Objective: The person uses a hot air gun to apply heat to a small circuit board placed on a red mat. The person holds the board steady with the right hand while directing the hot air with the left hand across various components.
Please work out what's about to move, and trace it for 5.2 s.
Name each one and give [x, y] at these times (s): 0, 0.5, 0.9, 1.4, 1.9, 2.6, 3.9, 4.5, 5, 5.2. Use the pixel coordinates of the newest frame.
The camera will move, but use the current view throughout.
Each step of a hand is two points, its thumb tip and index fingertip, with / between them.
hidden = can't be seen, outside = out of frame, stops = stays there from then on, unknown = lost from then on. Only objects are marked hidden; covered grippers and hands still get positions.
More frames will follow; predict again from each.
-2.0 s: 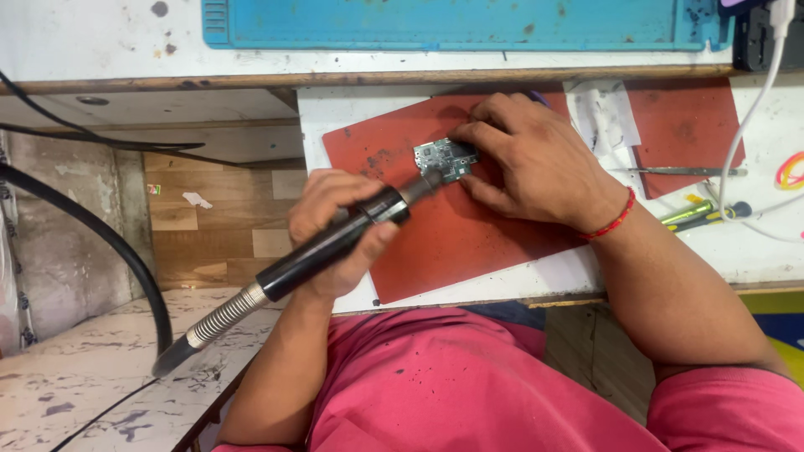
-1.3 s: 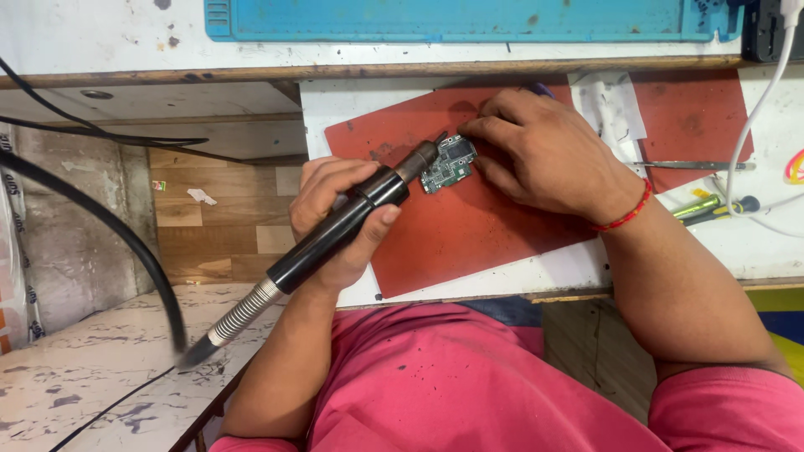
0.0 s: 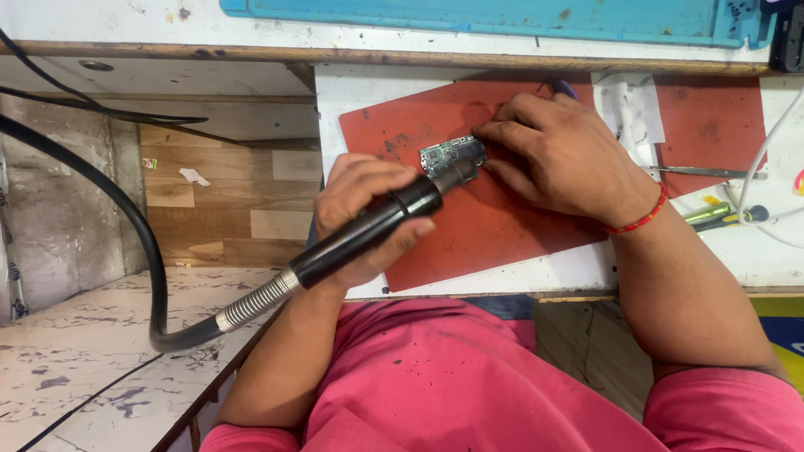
black hot air gun: [366, 232] [335, 222] [360, 234] [362, 233] [359, 233] [356, 231] [349, 228] [350, 225] [344, 223] [344, 232]
left hand: [444, 220]/[418, 167] [402, 179]/[371, 147] [440, 221]/[414, 173] [439, 227]/[414, 178] [438, 219]/[413, 171] [437, 216]/[409, 167] [430, 211]/[408, 173] [425, 196]/[396, 155] [419, 189]/[395, 155] [420, 205]/[403, 174]
right hand: [491, 164]/[483, 133] [501, 152]/[497, 119] [495, 166]/[479, 115] [497, 160]/[481, 109] [495, 163]/[477, 110] [496, 166]/[473, 113] [492, 159]/[478, 124] stops

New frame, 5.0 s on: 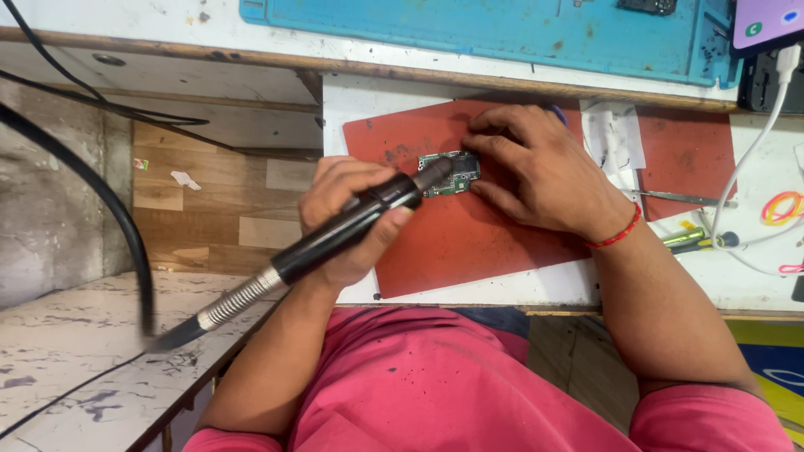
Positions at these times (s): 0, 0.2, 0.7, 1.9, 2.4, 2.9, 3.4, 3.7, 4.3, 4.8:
black hot air gun: [345, 231] [345, 239] [344, 237] [348, 233] [359, 224] [370, 235] [354, 234] [351, 234] [335, 229] [334, 235]
left hand: [419, 202]/[397, 169] [420, 217]/[404, 187] [420, 212]/[400, 178] [429, 219]/[407, 177] [437, 210]/[409, 158] [449, 222]/[426, 176] [424, 221]/[405, 174] [414, 219]/[395, 179] [394, 207]/[376, 177] [399, 204]/[386, 181]

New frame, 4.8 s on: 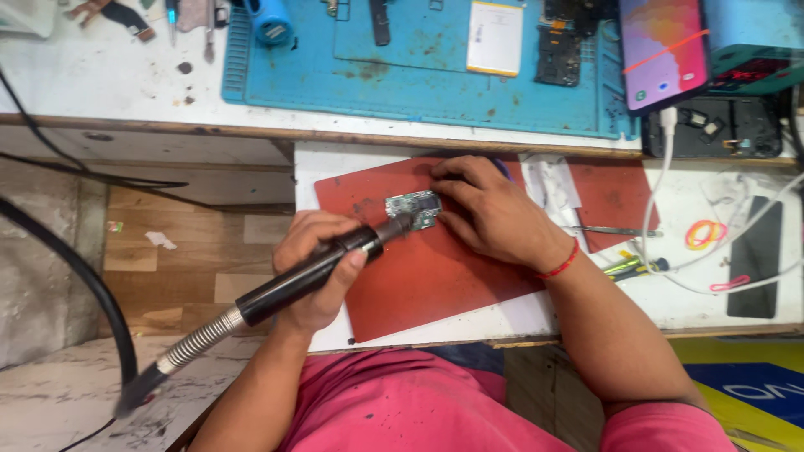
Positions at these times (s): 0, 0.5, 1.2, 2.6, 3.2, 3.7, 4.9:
black hot air gun: [309, 276] [309, 275] [340, 278] [315, 266] [318, 276] [330, 279] [313, 274]
left hand: [367, 246]/[355, 226] [360, 256]/[348, 233] [399, 249]/[375, 217] [376, 250]/[357, 221] [381, 248]/[367, 223] [395, 253]/[376, 224] [375, 252]/[360, 229]

